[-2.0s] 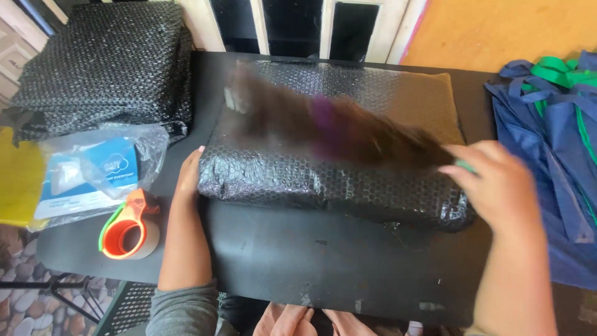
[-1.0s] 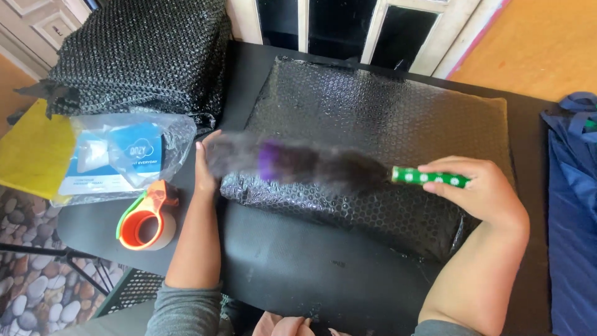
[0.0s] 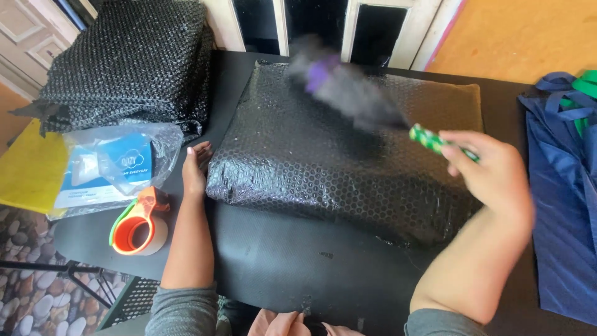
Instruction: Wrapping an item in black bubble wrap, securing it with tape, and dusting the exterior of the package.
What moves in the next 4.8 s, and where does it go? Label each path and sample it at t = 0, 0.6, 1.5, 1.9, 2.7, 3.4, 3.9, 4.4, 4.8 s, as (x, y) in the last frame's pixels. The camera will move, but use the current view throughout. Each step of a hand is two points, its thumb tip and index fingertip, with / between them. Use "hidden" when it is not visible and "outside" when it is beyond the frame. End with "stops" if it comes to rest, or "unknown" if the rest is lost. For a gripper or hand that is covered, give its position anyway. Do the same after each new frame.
feather duster with green handle: (378, 107) (451, 105) (385, 181) (484, 90) (495, 162) (473, 215) (505, 154) (545, 99) (422, 88)
black bubble-wrapped package: (354, 149) (354, 149) (354, 149) (354, 149) (354, 149) (354, 149) (354, 149) (359, 141) (384, 150)
left hand: (188, 149)/(208, 144) (189, 147)/(208, 144) (191, 147)/(208, 145) (191, 147)/(208, 145) (191, 146)/(207, 143) (191, 145)/(207, 143) (201, 144)/(215, 142) (218, 142)/(234, 139) (229, 148)/(247, 143)
right hand: (446, 150)/(442, 137) (518, 172)/(518, 160) (488, 197)/(482, 186) (547, 166)/(555, 154) outside outside/(584, 207) outside/(594, 218) (596, 165)/outside (492, 97)/(493, 101)

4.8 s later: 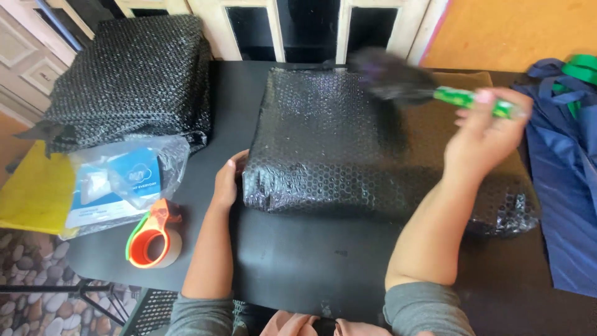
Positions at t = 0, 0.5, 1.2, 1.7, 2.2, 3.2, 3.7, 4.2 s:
feather duster with green handle: (418, 87) (374, 85) (383, 86) (340, 107) (285, 118) (291, 146) (519, 75) (583, 191)
left hand: (230, 159)/(246, 153) (209, 158)/(226, 155) (207, 159)/(225, 155) (193, 161)/(203, 150) (192, 161)/(202, 151) (193, 161)/(205, 152) stops
right hand: (487, 91)/(488, 95) (446, 98)/(445, 92) (443, 96)/(446, 95) (415, 141)/(418, 127) (313, 154)/(316, 142) (342, 157)/(340, 145) (525, 117)/(541, 111) outside

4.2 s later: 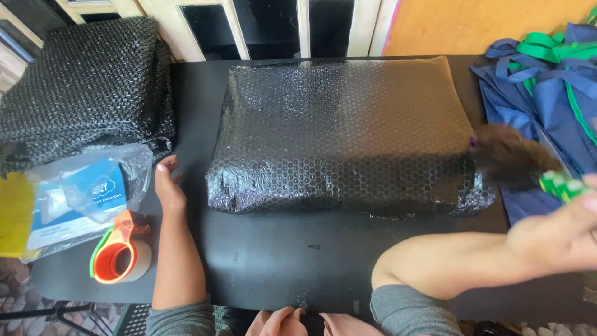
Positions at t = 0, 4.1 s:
feather duster with green handle: (527, 168) (593, 125)
left hand: (160, 166)/(174, 158) (188, 159)/(209, 149)
right hand: (594, 187)/(578, 172) outside

